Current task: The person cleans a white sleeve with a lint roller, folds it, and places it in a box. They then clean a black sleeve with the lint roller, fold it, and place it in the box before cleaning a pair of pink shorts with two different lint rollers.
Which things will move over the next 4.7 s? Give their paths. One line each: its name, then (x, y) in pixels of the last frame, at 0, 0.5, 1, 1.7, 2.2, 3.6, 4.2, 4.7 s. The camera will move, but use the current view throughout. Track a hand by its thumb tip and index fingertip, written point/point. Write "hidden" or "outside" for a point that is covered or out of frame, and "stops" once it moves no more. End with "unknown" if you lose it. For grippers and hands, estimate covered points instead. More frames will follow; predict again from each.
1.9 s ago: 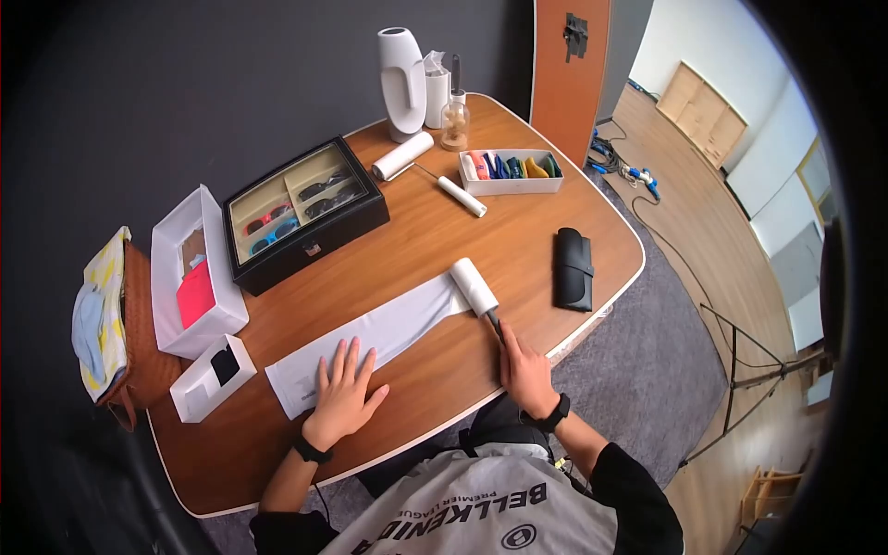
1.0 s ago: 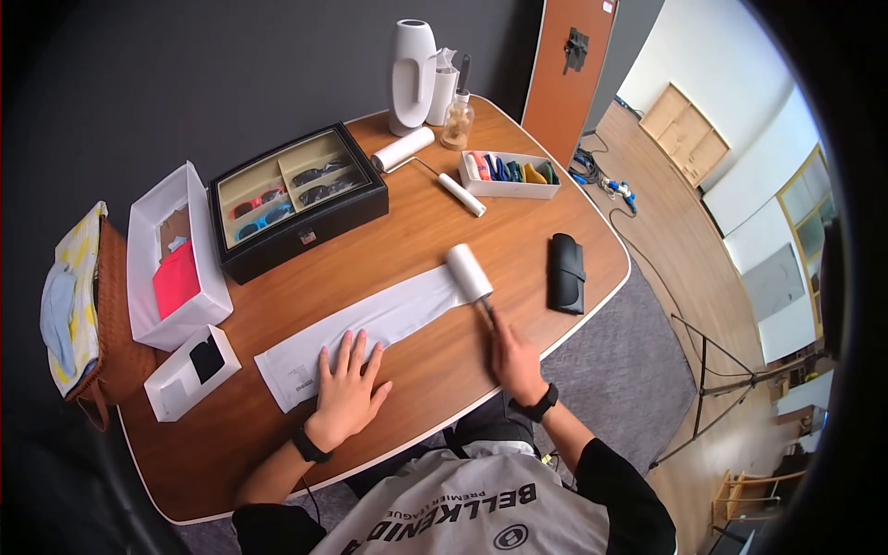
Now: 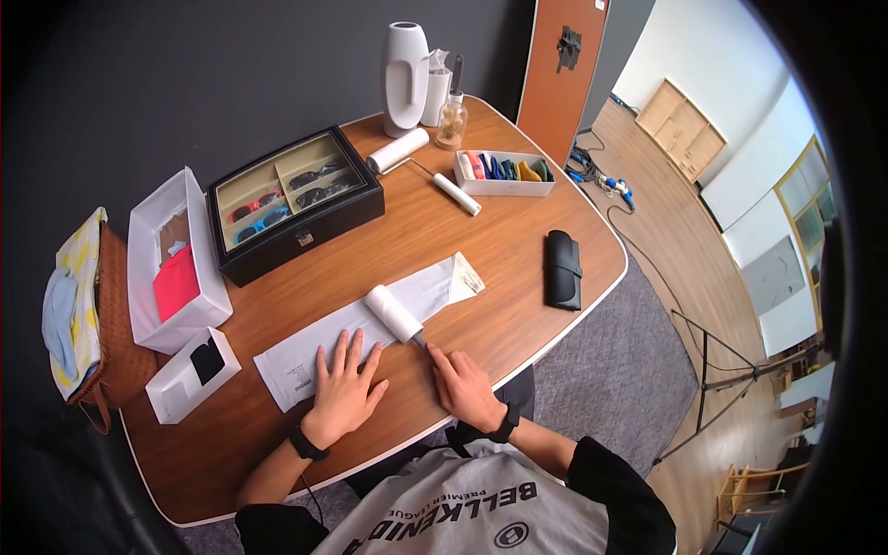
white lint roller with gray handle: (401, 321) (487, 267) (380, 333) (477, 273) (393, 322) (488, 269) (379, 333) (498, 270)
right hand: (438, 375)/(431, 344) (506, 321)/(505, 292) (425, 383)/(413, 354) (498, 328)/(497, 298) (438, 376)/(425, 344) (505, 325)/(502, 296) (428, 388)/(412, 352) (511, 333)/(514, 298)

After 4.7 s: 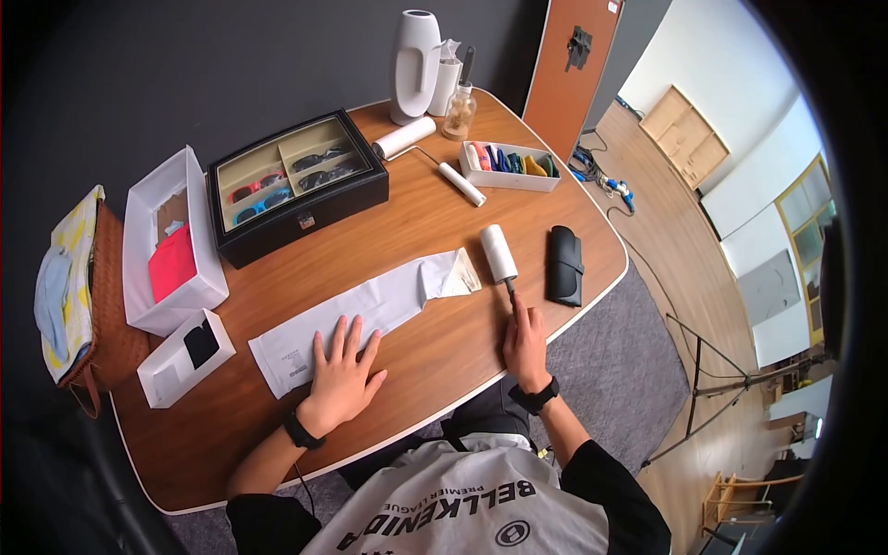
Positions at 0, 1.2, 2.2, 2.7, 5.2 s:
white lint roller with gray handle: (501, 262) (428, 292) (391, 311) (491, 261) (389, 308)
right hand: (512, 326)/(516, 291) (463, 351)/(458, 318) (433, 366)/(423, 336) (505, 324)/(506, 291) (430, 368)/(423, 332)

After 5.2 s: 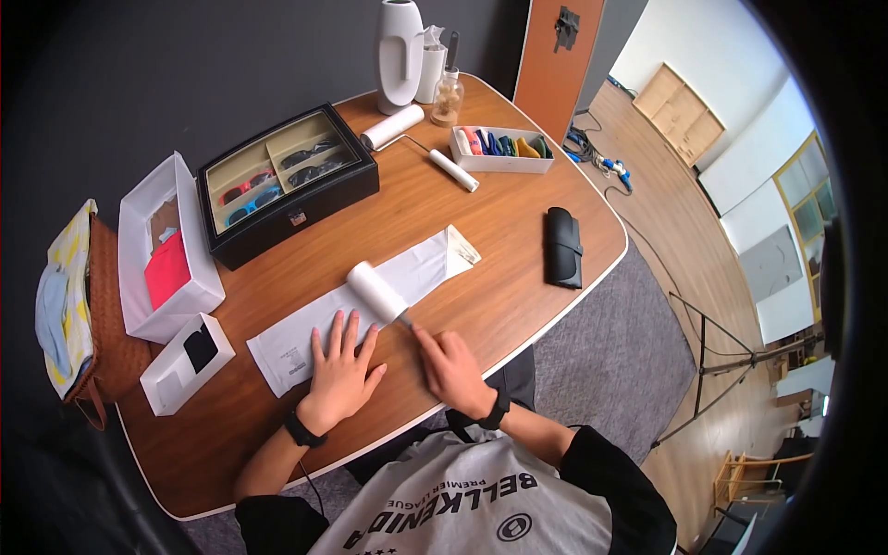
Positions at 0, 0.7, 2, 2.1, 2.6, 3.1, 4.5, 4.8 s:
white lint roller with gray handle: (384, 300) (489, 241) (477, 250) (440, 269) (400, 292) (495, 245) (445, 271) (492, 259)
white arm sleeve: hidden hidden (357, 304) (357, 305) (354, 306) hidden (380, 302) (381, 301)
right hand: (430, 359)/(420, 322) (508, 302)/(507, 267) (496, 313)/(496, 280) (470, 332)/(465, 296) (442, 355)/(431, 318) (511, 306)/(513, 270) (475, 337)/(475, 297) (502, 322)/(505, 285)

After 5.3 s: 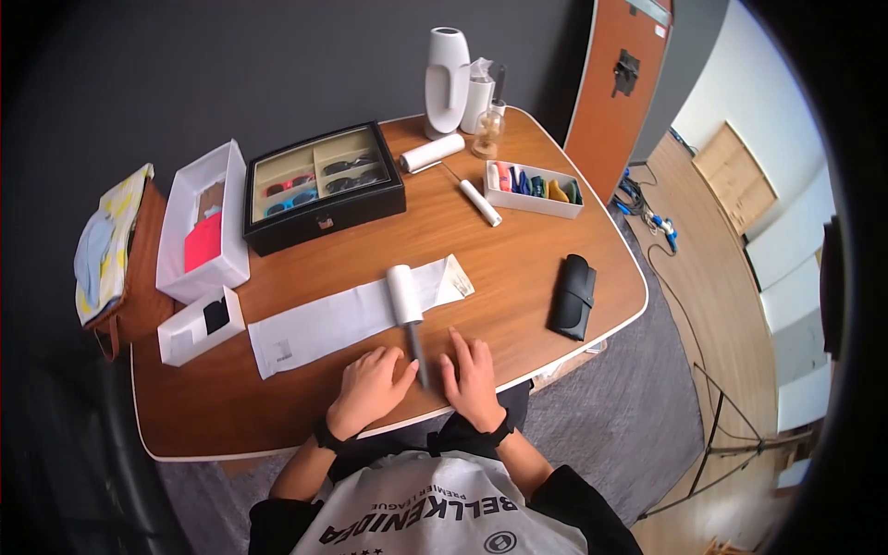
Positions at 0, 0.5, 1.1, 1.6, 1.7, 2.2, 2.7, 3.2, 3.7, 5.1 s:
white lint roller with gray handle: (407, 305) (375, 312) (352, 318) (280, 354) (272, 360) (290, 382) (304, 368) (353, 345) (412, 325) (473, 317)
white arm sleeve: (361, 311) (361, 311) (373, 308) (388, 319) (385, 321) (389, 321) (394, 321) (394, 321) (381, 325) (386, 342)
left hand: (415, 366)/(397, 362) (404, 352)/(386, 366) (371, 360)/(359, 370) (306, 392)/(297, 403) (300, 397)/(292, 409) (315, 421)/(309, 432) (327, 408)/(321, 422) (363, 391)/(372, 406) (357, 390)/(343, 371) (340, 419)/(315, 385)
right hand: (448, 356)/(455, 327) (460, 351)/(460, 311) (448, 332)/(448, 300) (468, 335)/(471, 302) (468, 334)/(471, 302) (465, 333)/(471, 301) (462, 340)/(467, 310) (371, 423)/(376, 431) (433, 397)/(437, 394) (502, 378)/(507, 376)

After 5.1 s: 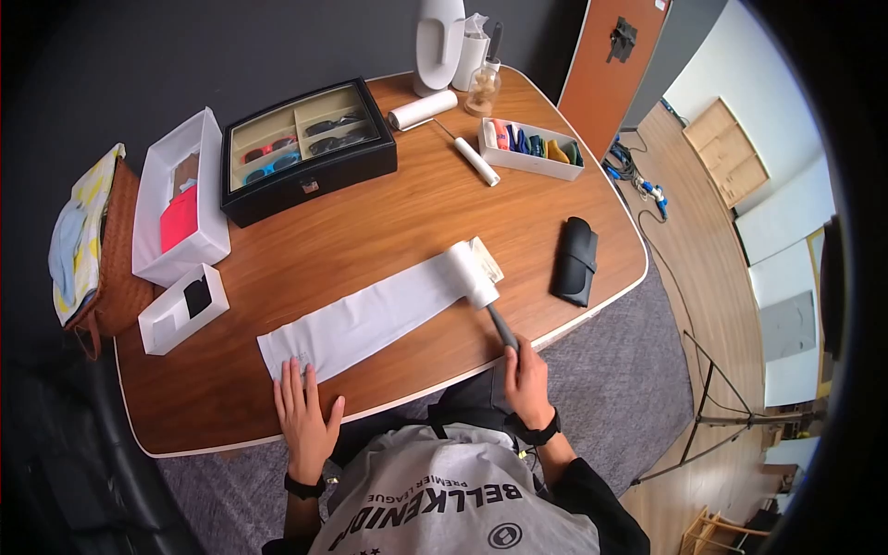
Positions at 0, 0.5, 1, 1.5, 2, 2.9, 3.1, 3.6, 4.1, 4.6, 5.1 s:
white lint roller with gray handle: (479, 284) (507, 240) (473, 254) (473, 254) (487, 252) (463, 265) (474, 266) (390, 296) (469, 260) (438, 277) (294, 351)
white arm sleeve: (380, 312) (371, 331) (365, 344) (364, 404) (363, 307) (351, 307) (354, 307) (354, 307) (354, 309) (354, 310) (346, 313)
left hand: (337, 399)/(308, 365) (323, 420)/(292, 385) (320, 431)/(293, 399) (258, 448)/(259, 442) (287, 382)/(263, 351) (315, 382)/(293, 354) stops
right hand: (507, 348)/(512, 345) (531, 297)/(539, 282) (437, 365)/(446, 316) (477, 375)/(476, 364) (492, 268)/(501, 248) (486, 318)/(491, 296) (494, 319)/(500, 296) (430, 351)/(433, 324) (492, 315)/(497, 286) (464, 333)/(471, 305) (415, 336)/(416, 308)

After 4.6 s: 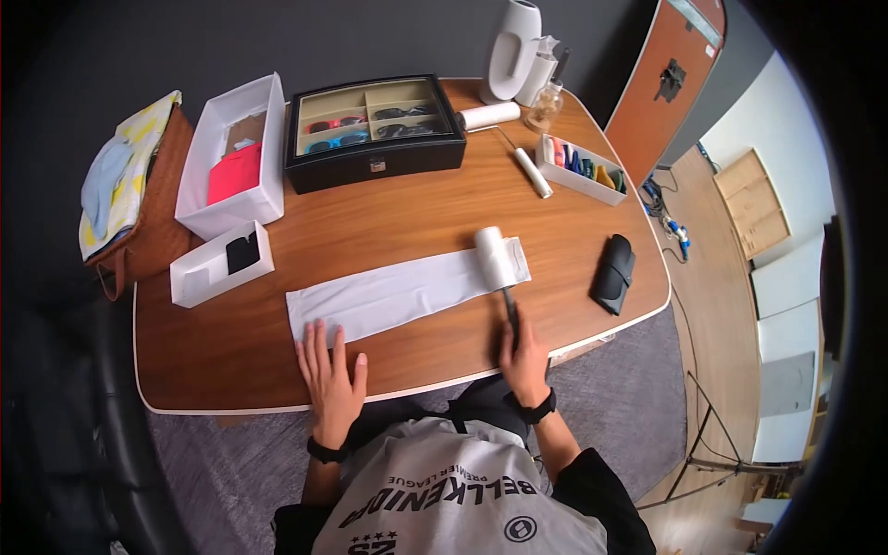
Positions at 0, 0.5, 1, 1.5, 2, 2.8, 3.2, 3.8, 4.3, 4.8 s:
white lint roller with gray handle: (498, 269) (352, 318) (315, 333) (239, 360) (311, 332) (317, 329) (243, 359) (264, 347) (315, 331) (320, 330)
left hand: (358, 357)/(337, 328) (389, 361)/(361, 343) (329, 366)/(321, 380) (255, 384)/(255, 396) (319, 363)/(314, 377) (321, 360)/(315, 371) (261, 384)/(263, 395) (282, 372)/(281, 383) (319, 363)/(316, 373) (328, 364)/(323, 373)
right hand: (508, 328)/(518, 302) (465, 323)/(471, 296) (464, 313)/(469, 284) stops

